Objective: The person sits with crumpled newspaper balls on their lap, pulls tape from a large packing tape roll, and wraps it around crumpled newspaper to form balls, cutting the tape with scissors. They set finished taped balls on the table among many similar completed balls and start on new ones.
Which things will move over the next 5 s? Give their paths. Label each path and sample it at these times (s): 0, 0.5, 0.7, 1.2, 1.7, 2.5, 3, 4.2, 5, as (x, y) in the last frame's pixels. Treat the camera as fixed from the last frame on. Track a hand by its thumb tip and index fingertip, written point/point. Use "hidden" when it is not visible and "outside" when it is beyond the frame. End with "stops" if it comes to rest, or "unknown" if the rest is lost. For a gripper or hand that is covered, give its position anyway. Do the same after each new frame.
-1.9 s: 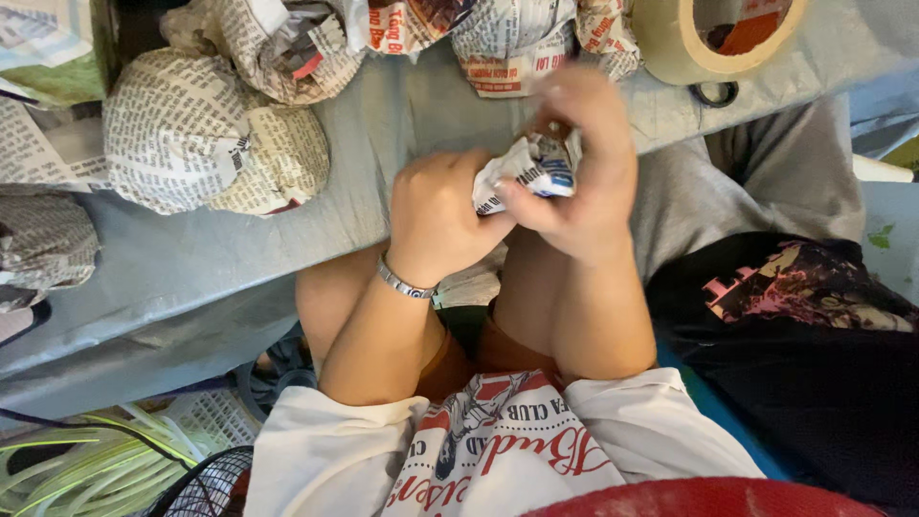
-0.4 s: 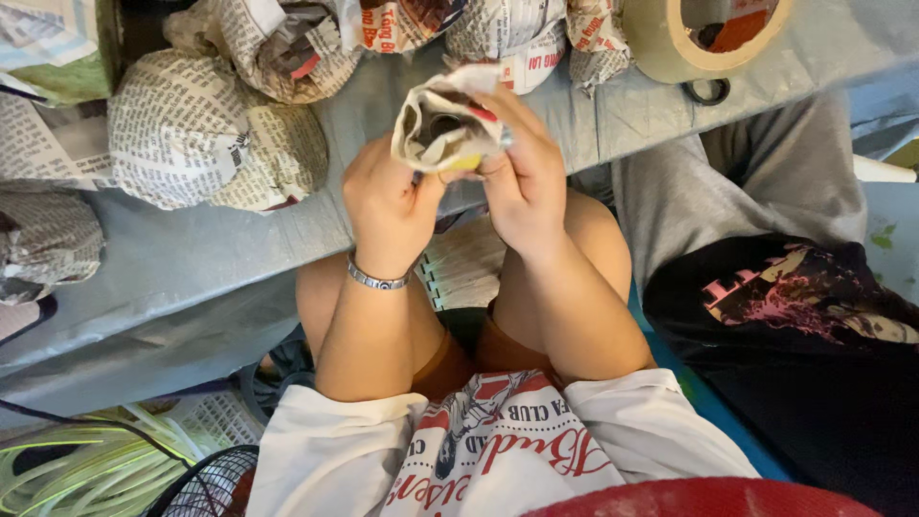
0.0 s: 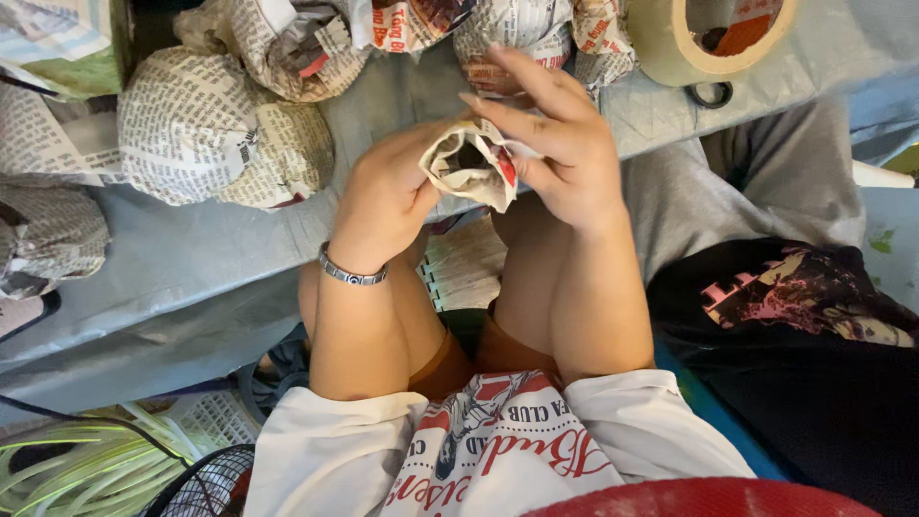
small newspaper-wrapped bundle with yellow and red print: (468, 162) (469, 169) (466, 164) (457, 149) (457, 153) (446, 119) stops
roll of clear packing tape: (712, 23) (712, 23) (712, 23) (712, 23) (712, 23) (739, 50) (612, 195) (598, 140) (571, 152)
left hand: (448, 170)/(461, 129) (451, 169)/(459, 146) (451, 167)/(457, 149) (452, 174)/(461, 147) (456, 175)/(461, 152) (493, 276)/(436, 245) (575, 278)/(566, 173) (552, 224)/(563, 164) (567, 255)/(560, 197)
right hand: (502, 158)/(484, 110) (464, 185)/(452, 114) (449, 207)/(453, 112) (434, 172)/(456, 106) (438, 160)/(439, 118) (691, 98)/(746, 72) (598, 256)/(610, 189) (633, 188)/(620, 149) (617, 204)/(596, 173)

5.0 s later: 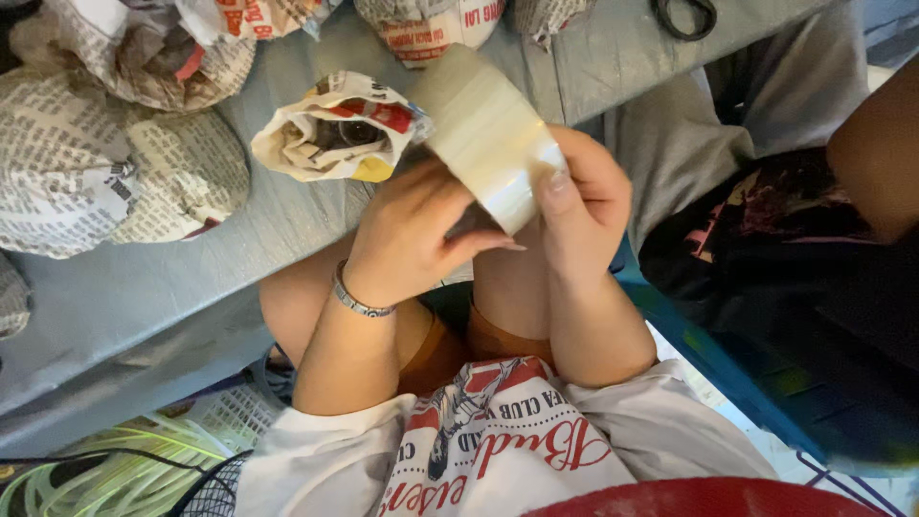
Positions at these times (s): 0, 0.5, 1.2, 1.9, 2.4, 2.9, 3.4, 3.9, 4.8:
roll of clear packing tape: (485, 136) (457, 107) (476, 141) (491, 139) (482, 126) (486, 128) (485, 129) (492, 130) (507, 137)
left hand: (507, 247)/(491, 184) (463, 192)/(459, 172) (490, 249)/(477, 215) (508, 253)/(480, 214) (493, 247)/(472, 208) (499, 255)/(477, 214) (506, 251)/(481, 205) (510, 254)/(489, 207) (492, 253)/(476, 196)
right hand: (558, 183)/(535, 146) (488, 213)/(495, 150) (512, 220)/(505, 173) (535, 231)/(524, 160) (516, 227)/(526, 145) (511, 226)/(528, 148) (514, 225)/(530, 150) (521, 222)/(530, 156) (552, 231)/(546, 173)

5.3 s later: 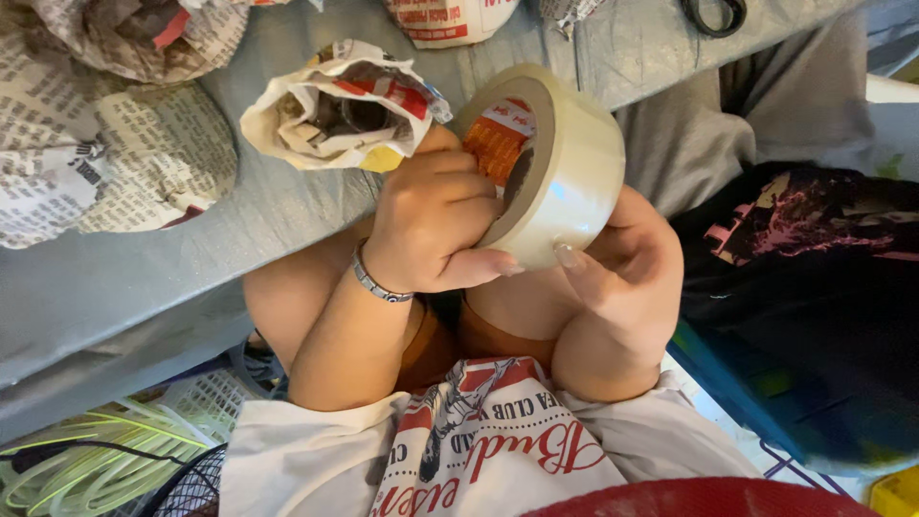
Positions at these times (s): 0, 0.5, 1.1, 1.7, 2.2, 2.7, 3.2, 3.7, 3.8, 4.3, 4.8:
roll of clear packing tape: (540, 165) (534, 173) (532, 168) (529, 179) (532, 177) (529, 173) (532, 179) (533, 176) (531, 178) (526, 180) (519, 178)
left hand: (520, 267)/(488, 222) (529, 268)/(488, 236) (502, 240)/(488, 216) (522, 272)/(519, 224) (518, 272)/(514, 224) (516, 274)/(518, 219) (523, 278)/(522, 222) (523, 278)/(521, 223) (521, 279)/(522, 222) (527, 279)/(527, 215) (519, 268)/(514, 216)
right hand: (567, 255)/(564, 192) (564, 253)/(561, 195) (569, 248)/(549, 198) (589, 228)/(553, 201) (568, 262)/(541, 222) (569, 256)/(544, 203) (570, 259)/(546, 213) (566, 260)/(545, 213) (565, 260)/(544, 214) (569, 236)/(545, 200) (574, 213)/(538, 185)

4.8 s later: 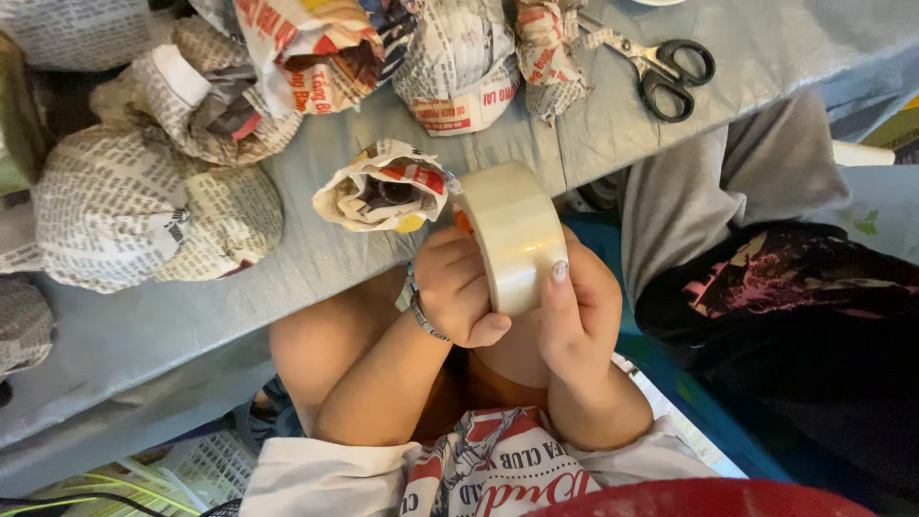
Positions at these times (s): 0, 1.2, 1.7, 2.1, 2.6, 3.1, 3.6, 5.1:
roll of clear packing tape: (510, 237) (501, 228) (505, 223) (508, 221) (513, 218) (527, 219) (525, 212) (629, 71)
left hand: (512, 314)/(508, 270) (499, 307)/(499, 263) (495, 302)/(496, 261) (500, 301)/(500, 255) (509, 299)/(509, 254) (526, 304)/(510, 265) (523, 295)/(508, 260) (668, 160)/(657, 142)
right hand: (557, 265)/(526, 242) (555, 245)/(548, 282) (535, 268)/(524, 260) (543, 254)/(548, 280) (564, 232)/(566, 274) (593, 225)/(599, 205) (576, 269)/(574, 224) (790, 218)/(742, 188)

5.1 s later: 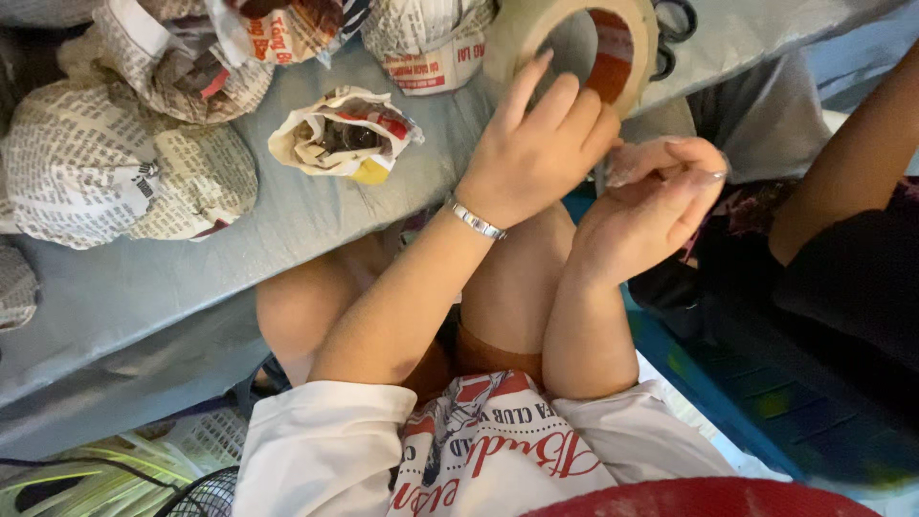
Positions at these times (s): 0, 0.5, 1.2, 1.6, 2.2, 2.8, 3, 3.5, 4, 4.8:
small newspaper-wrapped bundle with yellow and red print: (342, 138) (342, 138) (342, 138) (342, 138) (342, 138) (342, 138) (342, 138) (342, 138) (358, 92) (379, 102)
roll of clear packing tape: (572, 50) (577, 30) stops
strip of clear tape: (625, 165) (649, 147) (494, 212) (453, 248) (446, 242) (430, 243) (448, 241) (468, 154) (430, 107) (436, 106)
left hand: (605, 134)/(594, 117) (583, 212)/(592, 133) (479, 249)/(473, 249) (442, 247)/(438, 259) (432, 243)/(435, 238) (428, 240)/(441, 220) (437, 242)/(457, 220) (370, 262)/(355, 221) (422, 169)/(336, 105) (422, 160)/(378, 106)
right hand: (709, 185)/(671, 159) (679, 151)/(686, 126) (505, 201)/(527, 194) (556, 197)/(595, 185) (469, 265)/(465, 209) (440, 237)/(432, 212) (444, 237)/(443, 213) (470, 167)/(458, 136) (443, 124)/(465, 34) (414, 143)/outside

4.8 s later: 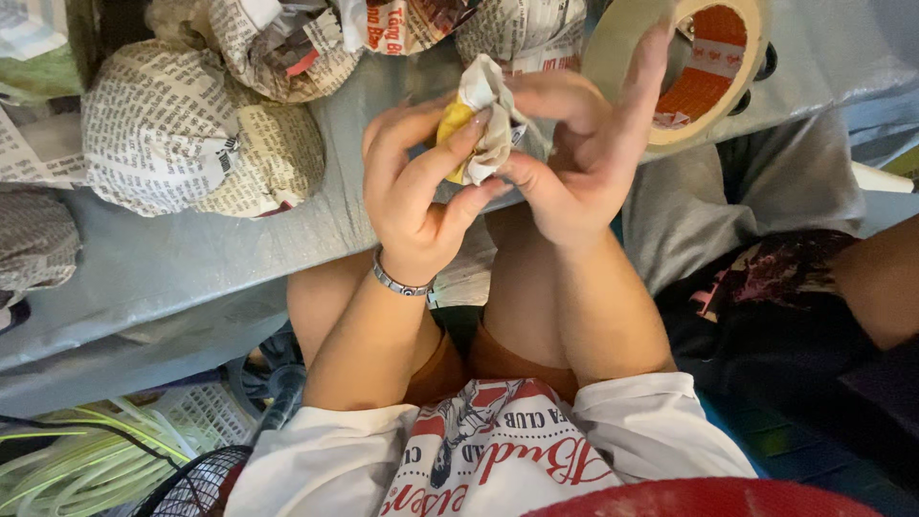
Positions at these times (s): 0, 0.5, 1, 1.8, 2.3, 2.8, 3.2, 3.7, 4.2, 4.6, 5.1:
small newspaper-wrapped bundle with yellow and red print: (480, 124) (479, 137) (478, 130) (496, 139) (517, 150) (521, 152) (519, 153) (511, 149) (499, 152) stops
strip of clear tape: (531, 132) (538, 135) (548, 140) (508, 130) (567, 148) (570, 155) (572, 150) (528, 145) (518, 141) (509, 137) (499, 133)
left hand: (507, 185)/(476, 126) (460, 146)/(462, 142) (467, 135)/(451, 108) (483, 120)/(483, 117) (511, 131)/(500, 87) (510, 132)/(504, 100) (509, 135)/(504, 101) (507, 133)/(497, 85) (497, 131)/(492, 89) (482, 131)/(486, 94) (485, 129)/(488, 96)
right hand: (502, 168)/(657, 31) (525, 167)/(659, 63) (489, 164)/(568, 179) (545, 170)/(750, 111) (620, 154)/(610, 137) (626, 133)/(622, 101) (612, 143)/(604, 105) (517, 162)/(532, 113) (495, 147)/(506, 90) (498, 146)/(497, 89) (503, 150)/(504, 85)

